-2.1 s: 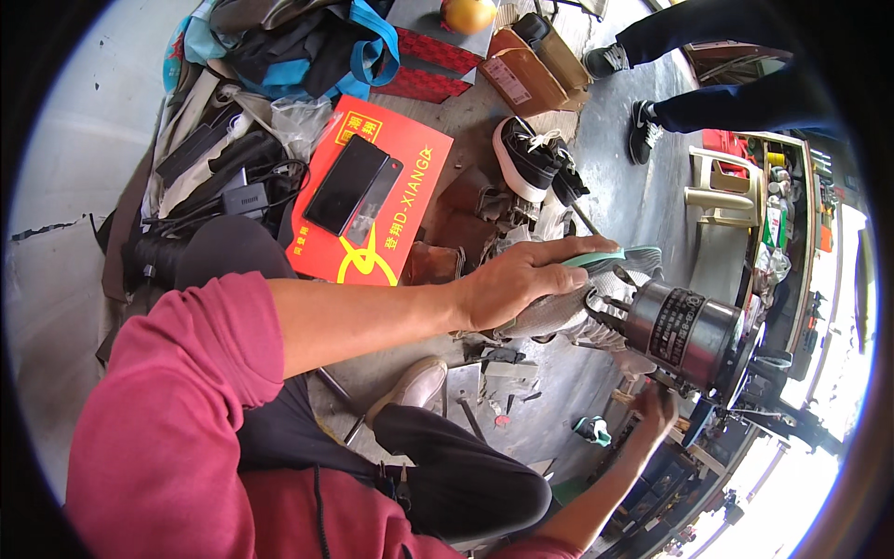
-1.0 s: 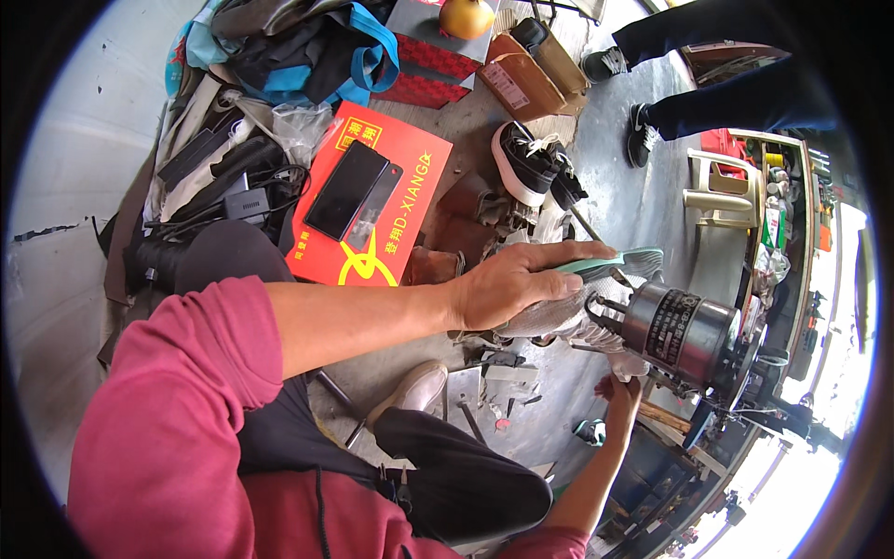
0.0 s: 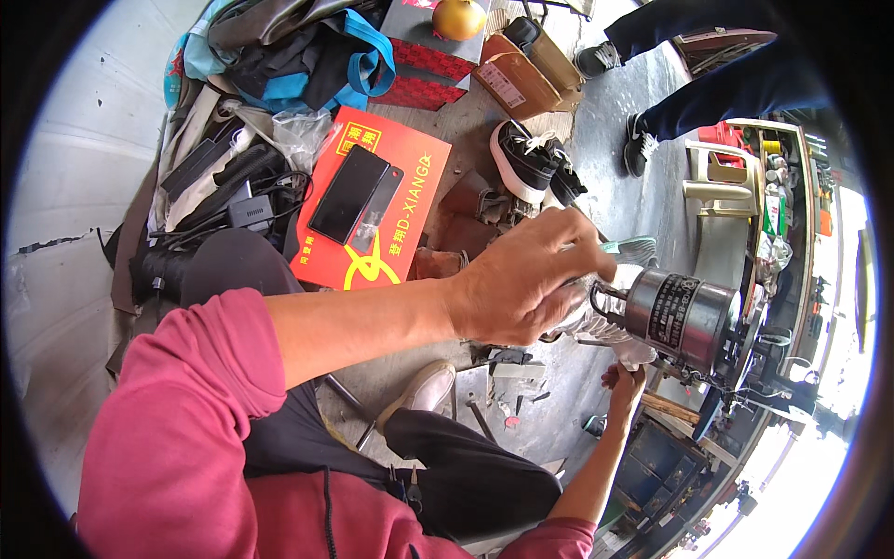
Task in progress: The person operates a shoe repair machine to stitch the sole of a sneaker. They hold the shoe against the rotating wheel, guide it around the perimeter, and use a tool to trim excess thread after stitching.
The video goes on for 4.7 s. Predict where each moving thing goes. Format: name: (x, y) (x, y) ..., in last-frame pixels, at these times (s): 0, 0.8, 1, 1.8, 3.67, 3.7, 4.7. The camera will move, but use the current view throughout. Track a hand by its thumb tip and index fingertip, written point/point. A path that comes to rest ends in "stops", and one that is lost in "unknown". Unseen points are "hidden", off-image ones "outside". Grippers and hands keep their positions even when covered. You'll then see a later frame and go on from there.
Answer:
white sneaker with mint-green sole: (587, 293) (589, 284) (586, 284) (587, 278) (600, 262) (599, 261) (577, 304)
left hand: (580, 298)/(613, 259) (563, 335)/(603, 238) (561, 335)/(605, 238) (548, 338)/(604, 240) (559, 327)/(597, 261) (559, 326)/(597, 261) (542, 310)/(571, 255)
right hand: (622, 361)/(620, 359) (634, 365)/(633, 364) (646, 373)/(642, 374) (673, 386)/(673, 382) (652, 326)/(665, 318) (650, 325)/(663, 319) (638, 387)/(684, 366)

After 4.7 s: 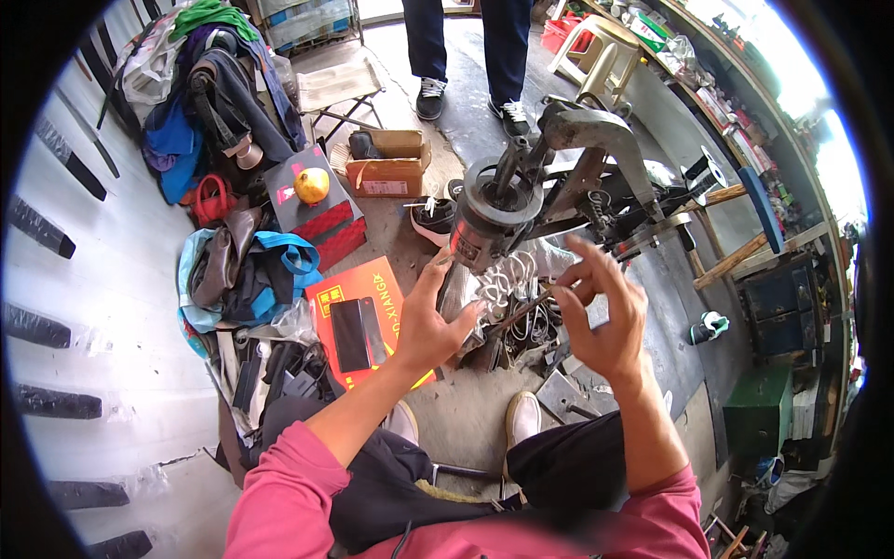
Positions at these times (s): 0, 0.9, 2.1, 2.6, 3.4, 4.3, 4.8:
large metal scissors: hidden (531, 323) (559, 349) (527, 369) (501, 344) (505, 335) (515, 326)
left hand: (477, 304)/(460, 259) (474, 318)/(457, 277) (463, 299)/(461, 273) (451, 307)/(453, 285) (458, 301)/(456, 283) (453, 301)/(460, 253) (455, 302)/(465, 258)
right hand: (565, 288)/(571, 241) (524, 335)/(538, 325) (537, 356)/(545, 346) (536, 387)/(517, 394) (533, 331)/(504, 387) (531, 319)/(509, 381) (534, 312)/(525, 372)

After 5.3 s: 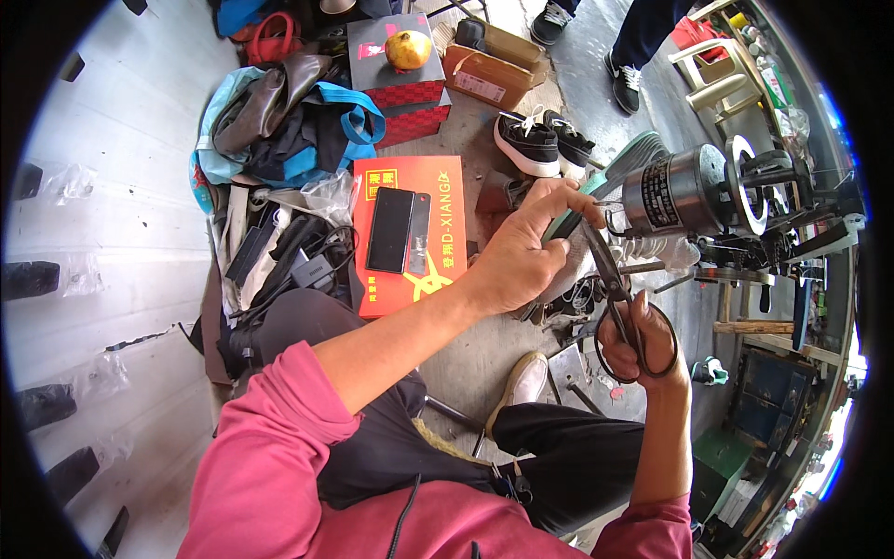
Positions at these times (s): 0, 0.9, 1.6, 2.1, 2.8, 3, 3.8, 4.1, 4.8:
white sneaker with mint-green sole: (603, 235) (607, 249) (603, 245) (610, 250) (608, 252) (609, 253) (612, 255) (599, 248) (528, 236)
large metal scissors: (617, 289) (600, 309) (592, 330) (582, 322) (576, 321) (575, 312) (560, 333) hidden hidden
left hand: (560, 248)/(596, 223) (560, 249)/(578, 220) (559, 242)/(576, 207) (567, 219)/(565, 216) (564, 220)/(565, 218) (563, 219)/(564, 217) (588, 225)/(571, 178) (596, 285)/(575, 185) (496, 284)/(471, 206)
right hand: (648, 287)/(615, 348) (631, 302)/(596, 372) (627, 343)/(566, 377) (625, 325)/(553, 374) (618, 324)/(545, 371) (614, 312)/(546, 356) (545, 331)/(544, 340) (574, 294)/(575, 301) (610, 294)/(610, 281)

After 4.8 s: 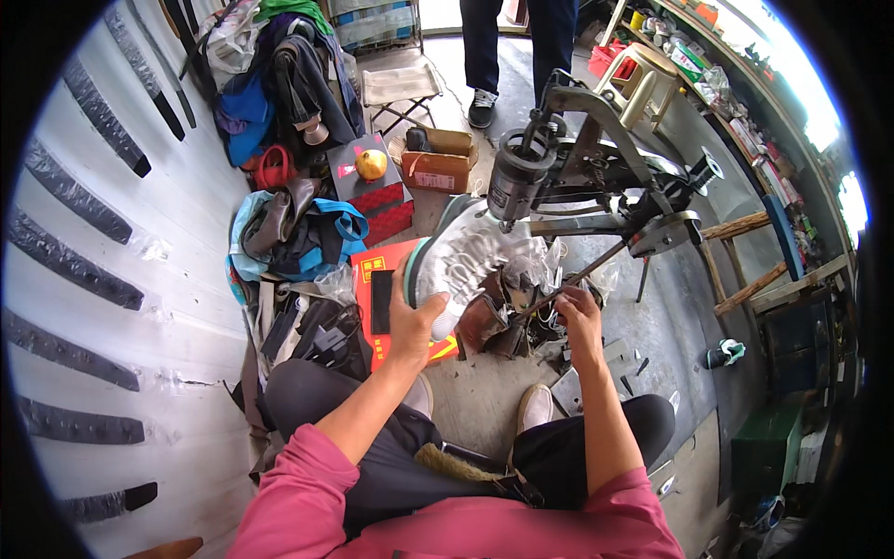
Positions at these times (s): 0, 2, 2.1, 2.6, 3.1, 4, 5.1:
white sneaker with mint-green sole: (461, 261) (501, 362) (506, 366) (525, 353) (532, 358) (480, 384) (484, 416)
left hand: (445, 297)/(421, 255) (473, 372)/(500, 363) (483, 384)/(506, 372) (518, 396)/(527, 362) (542, 386)/(552, 349) (497, 401)/(499, 374) (498, 430)/(511, 397)
right hand: (562, 299)/(563, 290) (555, 374)/(522, 355) (561, 373)/(524, 356) (573, 365)/(534, 343) (584, 376)/(541, 346) (531, 398)/(494, 384) (535, 381)/(516, 366)

